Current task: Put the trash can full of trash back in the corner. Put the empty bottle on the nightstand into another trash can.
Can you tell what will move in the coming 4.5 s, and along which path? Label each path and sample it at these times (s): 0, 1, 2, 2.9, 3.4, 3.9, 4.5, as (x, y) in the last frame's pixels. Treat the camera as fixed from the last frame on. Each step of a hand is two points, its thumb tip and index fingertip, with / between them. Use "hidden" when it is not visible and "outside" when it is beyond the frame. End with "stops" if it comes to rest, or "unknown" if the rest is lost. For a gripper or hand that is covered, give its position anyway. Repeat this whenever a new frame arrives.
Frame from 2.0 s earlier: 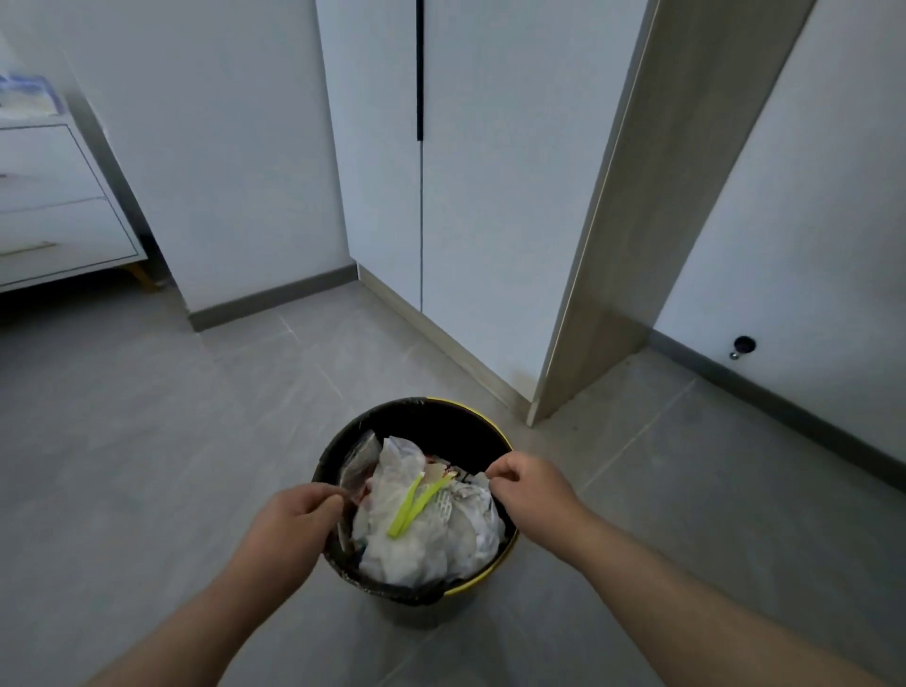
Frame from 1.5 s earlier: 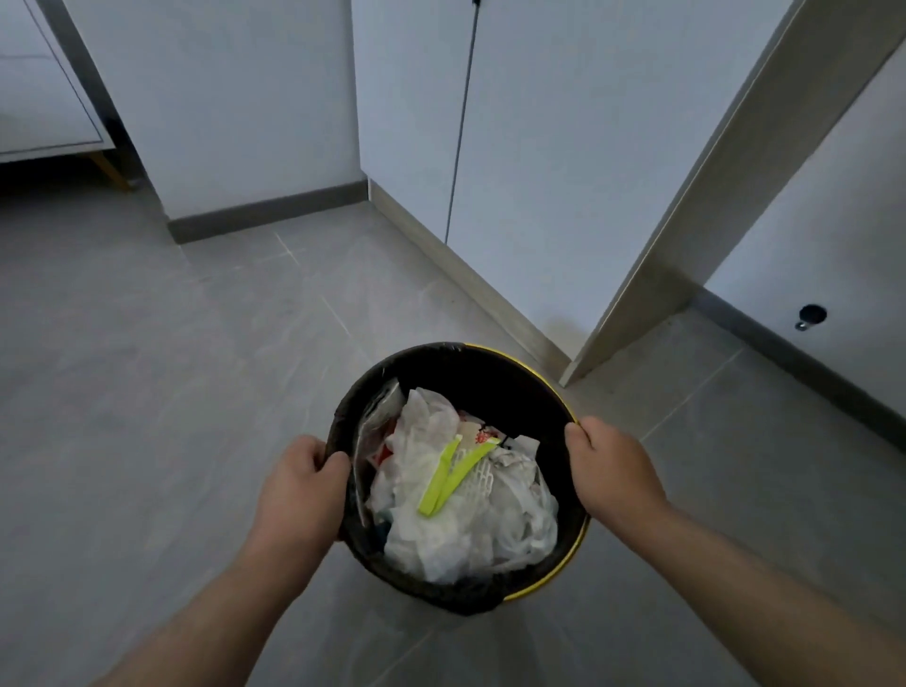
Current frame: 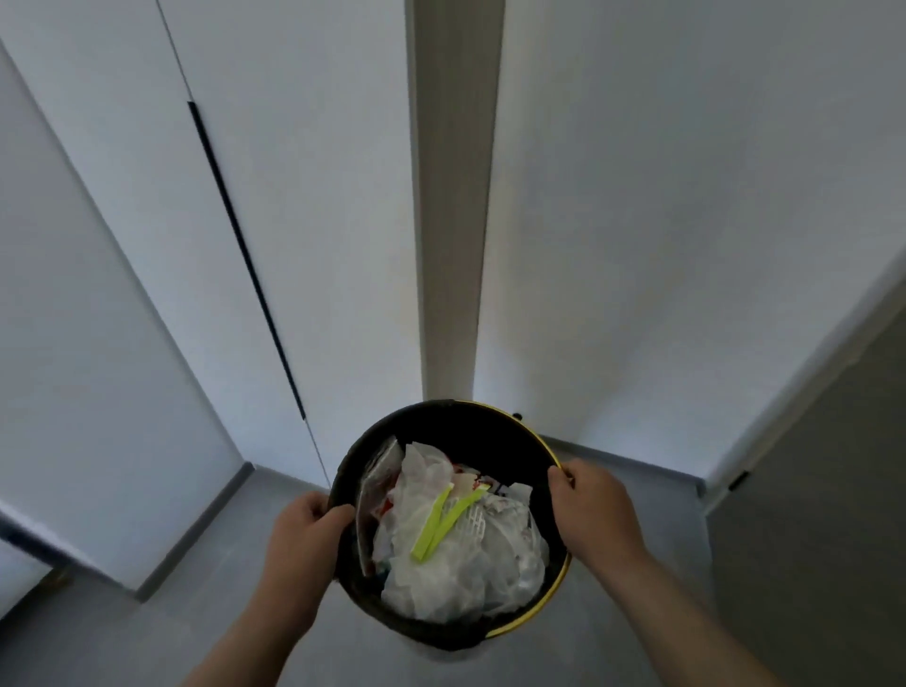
yellow-rimmed trash can full of trash: (449, 521) (588, 333) (532, 422) (513, 433) (515, 425) stops
left hand: (349, 518)/(342, 528) (536, 321)/(530, 327) (495, 419)/(495, 418) (479, 433)/(481, 433) (511, 360)/(506, 367) (535, 253)/(522, 257) (505, 250)/(467, 257)
right hand: (556, 463)/(565, 499) (654, 335)/(654, 349) (570, 425)/(572, 429) (547, 439)/(547, 443) (538, 365)/(539, 363) (571, 253)/(565, 253) (533, 228)/(509, 226)

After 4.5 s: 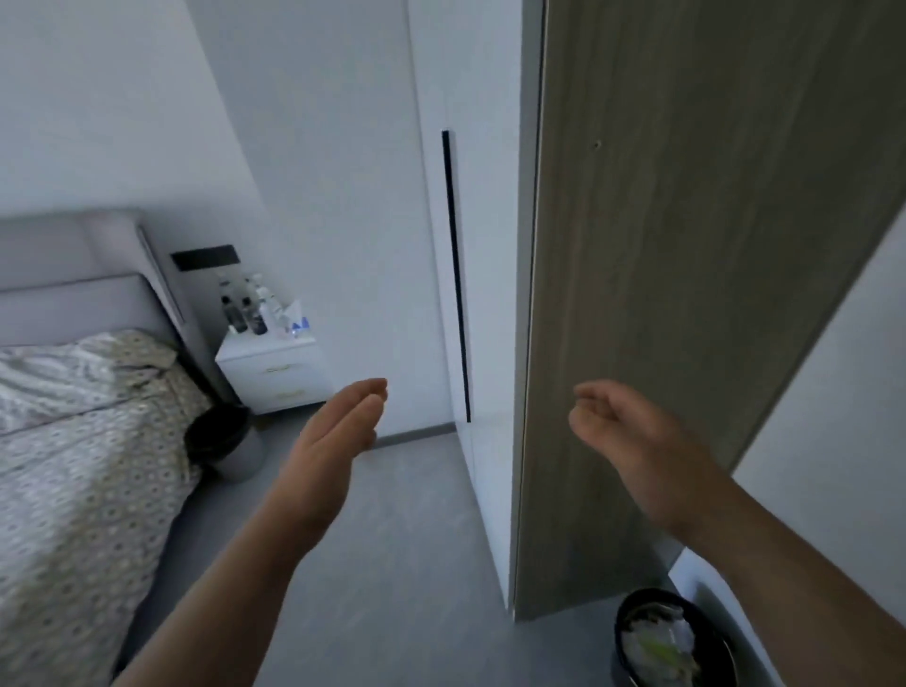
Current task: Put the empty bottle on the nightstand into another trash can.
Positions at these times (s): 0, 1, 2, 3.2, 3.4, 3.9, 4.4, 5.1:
empty clear bottle with white cap: hidden (276, 316) (276, 316) (276, 316) (274, 316) (259, 309) (201, 360) (221, 414)
small clear vial: hidden hidden (115, 226) hidden hidden (217, 322) (170, 372) hidden
left hand: (381, 406)/(395, 383) (24, 316)/(54, 311) (81, 229)/(90, 230) (222, 305)/(217, 307) (232, 320)/(225, 320) (219, 319)/(218, 321) (169, 370)/(165, 373) (220, 449)/(221, 454)
right hand: (570, 407)/(567, 380) (158, 292)/(160, 284) (167, 223)/(171, 221) (247, 286)/(259, 285) (253, 293)/(262, 287) (244, 290)/(250, 284) (186, 340)/(194, 337) (211, 408)/(215, 403)

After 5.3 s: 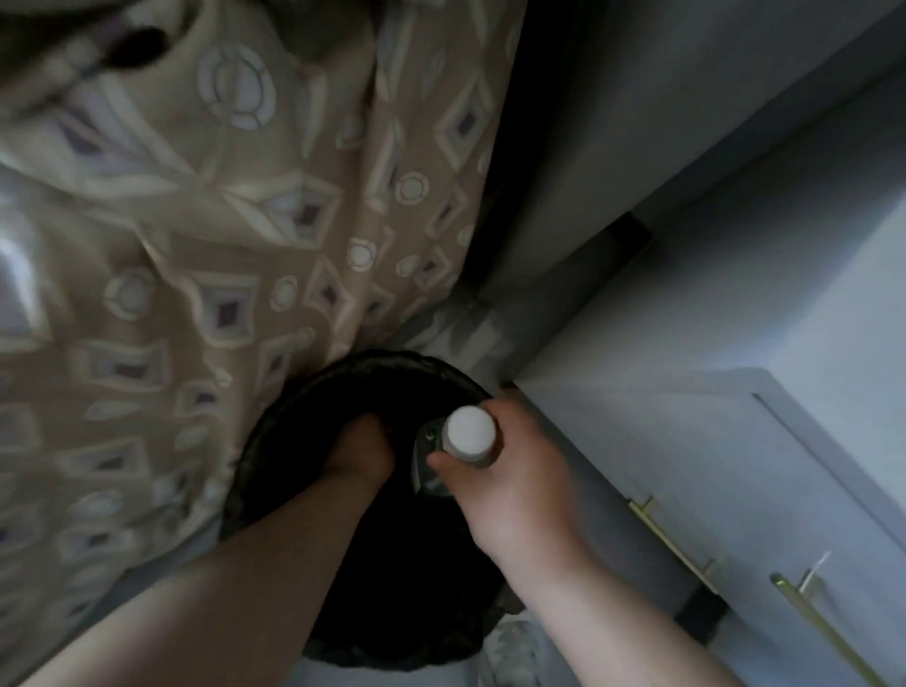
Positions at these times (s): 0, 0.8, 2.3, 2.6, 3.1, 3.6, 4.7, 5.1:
empty clear bottle with white cap: (443, 456) (390, 430) (390, 430) (390, 430) (390, 430) (390, 430) hidden hidden
small dark bottle with black cap: outside outside hidden (236, 277) (341, 392) hidden hidden hidden
small dark bottle with black cap: outside outside outside (757, 379) (461, 406) (450, 430) hidden hidden
left hand: (387, 433)/(380, 424) (154, 439)/(266, 419) unknown
right hand: (425, 454)/(460, 425) (383, 422)/(412, 381) unknown

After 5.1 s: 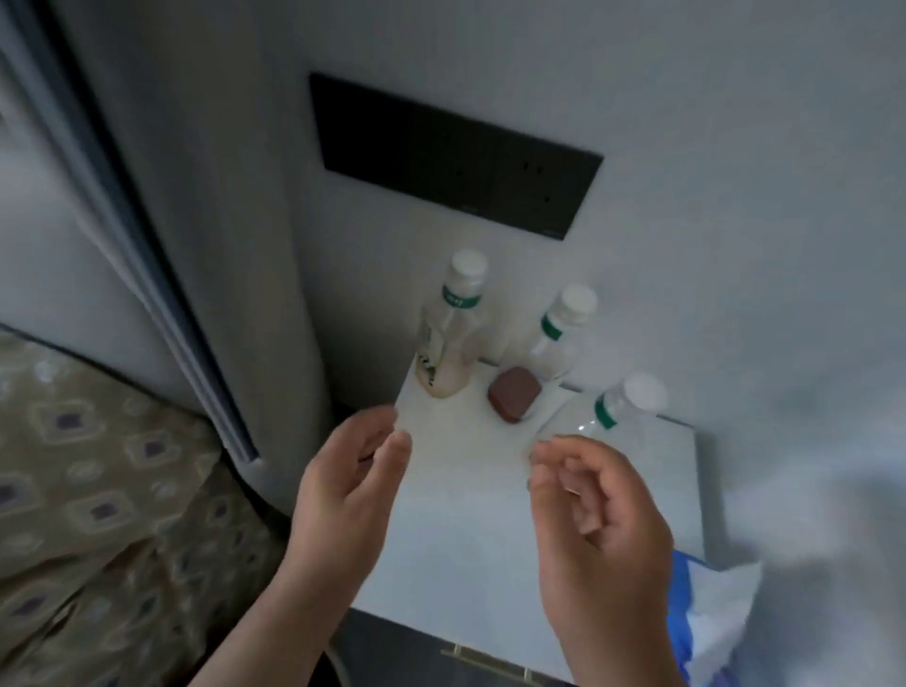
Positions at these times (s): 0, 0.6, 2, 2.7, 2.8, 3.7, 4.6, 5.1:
empty clear bottle with white cap: (452, 329) (453, 336) outside outside outside outside stops
empty clear bottle with white cap: (595, 419) (575, 438) outside outside outside outside stops
clear bottle with leftover brown tea: (539, 357) (539, 357) (539, 357) (539, 357) (539, 357) (539, 357) (539, 361) (432, 509)
left hand: (408, 426)/(411, 413) (512, 301)/(483, 277) outside/(161, 672) (198, 680)/(182, 653) outside/(172, 666) (402, 512)/(367, 462) (460, 537)/(404, 447) (324, 633)/(325, 617)
right hand: (532, 471)/(535, 453) (608, 417)/(631, 394) (209, 675)/(214, 655) outside/(245, 668) outside/(241, 673) (412, 462)/(412, 443) (552, 321)/(570, 307) (397, 503)/(432, 466)

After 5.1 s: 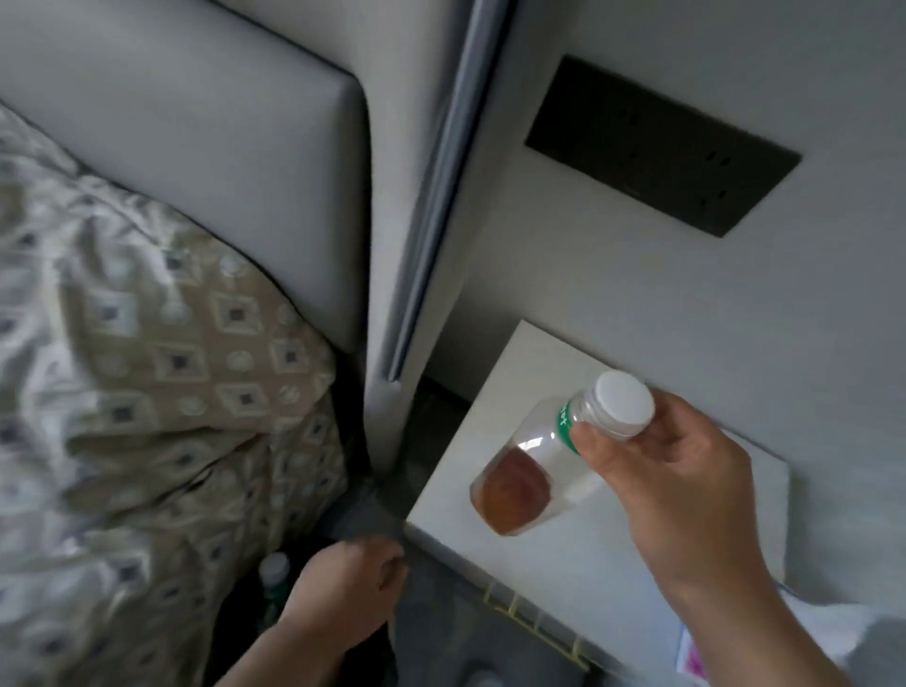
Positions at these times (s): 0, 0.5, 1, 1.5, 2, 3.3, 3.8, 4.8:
gray trash can with black liner: (276, 623) (299, 657) (301, 655) (300, 655) (302, 654) hidden hidden hidden
clear bottle with leftover brown tea: (552, 460) (275, 622) (264, 643) (287, 629) stops
left hand: (408, 555)/(406, 543) outside outside/(224, 675) (206, 679)/(217, 660) outside/(204, 680) unknown
right hand: (559, 435)/(590, 412) (272, 588)/(299, 572) (251, 559)/(264, 564) (372, 592)/(368, 587) (352, 623)/(369, 607) unknown

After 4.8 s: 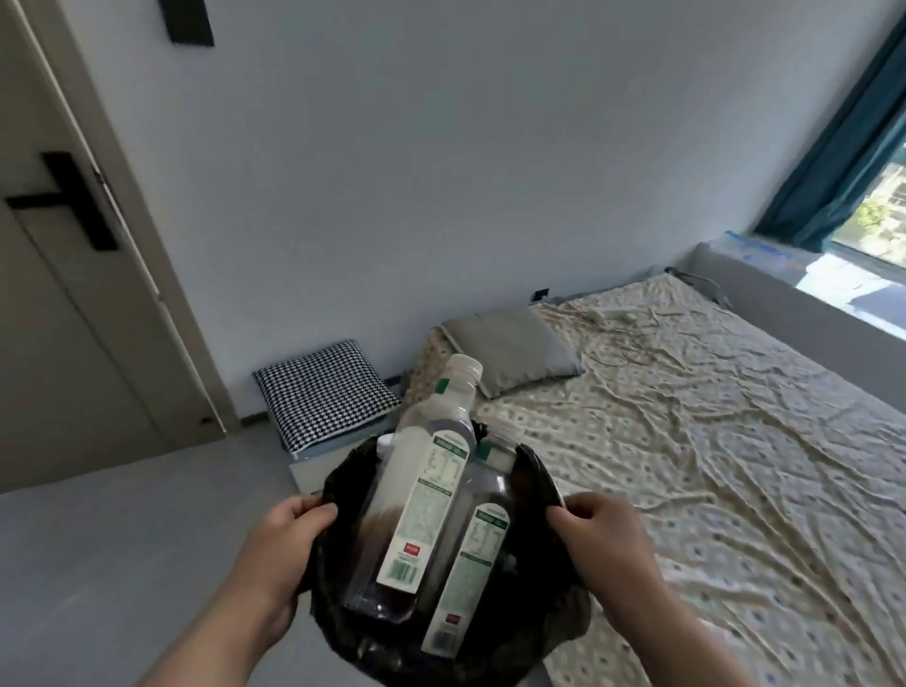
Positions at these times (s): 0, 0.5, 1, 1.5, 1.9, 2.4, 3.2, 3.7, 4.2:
gray trash can with black liner: (446, 567) (346, 402) (199, 352) outside outside outside outside outside outside
left hand: (336, 508)/(346, 505) (247, 423)/(255, 417) (95, 389)/(102, 386) outside outside outside outside outside outside
right hand: (554, 518)/(551, 535) (410, 362)/(404, 370) (253, 308)/(261, 315) (55, 268)/(76, 277) outside outside outside outside outside

